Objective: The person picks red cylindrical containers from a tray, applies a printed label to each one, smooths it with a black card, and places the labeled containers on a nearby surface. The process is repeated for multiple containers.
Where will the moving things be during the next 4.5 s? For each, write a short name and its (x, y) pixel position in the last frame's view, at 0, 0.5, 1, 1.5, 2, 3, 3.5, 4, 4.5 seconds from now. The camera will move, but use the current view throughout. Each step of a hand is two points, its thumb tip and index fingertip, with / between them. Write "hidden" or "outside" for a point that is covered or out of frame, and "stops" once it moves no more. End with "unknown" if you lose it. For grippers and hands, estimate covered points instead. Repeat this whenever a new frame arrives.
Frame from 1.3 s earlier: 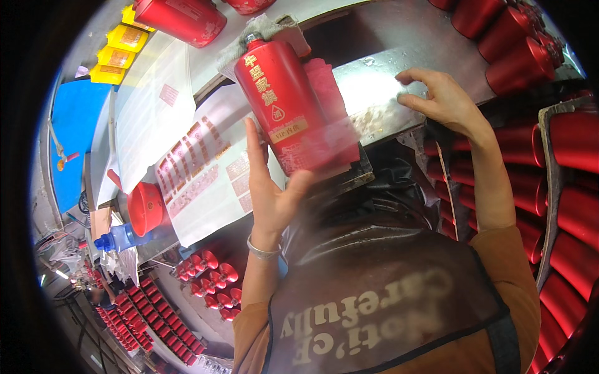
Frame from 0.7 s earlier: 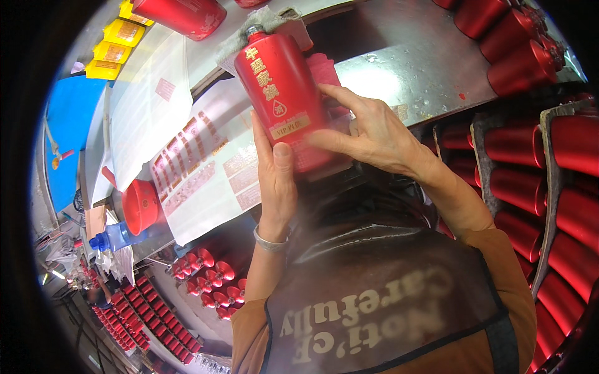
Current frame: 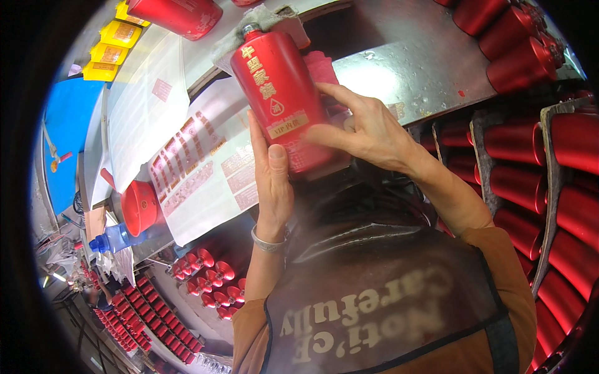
black card: hidden hidden hidden hidden hidden hidden hidden (401, 142) (312, 143)
left hand: (272, 142)/(253, 110) (259, 152)/(257, 119) (264, 147)/(258, 117) (278, 134)/(252, 112) (266, 139)/(252, 113) (267, 143)/(257, 111) (266, 143)/(256, 112) (284, 159)/(255, 120) (308, 158)/(265, 126)
right hand: (307, 140)/(323, 91) (345, 170)/(341, 124) (331, 179)/(330, 126) (333, 181)/(321, 125) (334, 178)/(332, 119) (346, 181)/(343, 133) (343, 178)/(344, 124) (401, 92)/(380, 88) (343, 164)/(323, 146)

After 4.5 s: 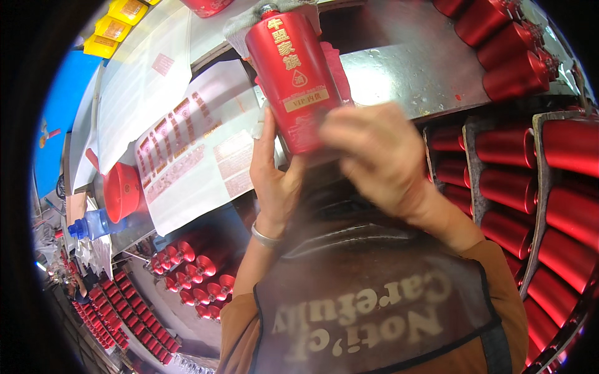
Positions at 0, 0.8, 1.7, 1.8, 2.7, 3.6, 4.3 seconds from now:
red bottle with gold lettering: (291, 81) (296, 82) (292, 82) (292, 82) (304, 70) (299, 67) (309, 75)
black card: (323, 122) (303, 125) (367, 114) (372, 113) hidden hidden (395, 163)
left hand: (308, 145)/(267, 109) (316, 145)/(274, 105) (331, 143)/(260, 83) (330, 145)/(258, 85) (324, 121)/(295, 88) (297, 127)/(303, 105) (299, 144)/(261, 94)
right hand: (350, 147)/(336, 124) (320, 176)/(303, 152) (366, 106)/(368, 84) (370, 106)/(372, 82) (325, 174)/(332, 120) (320, 157)/(325, 108) (372, 115)/(360, 108)

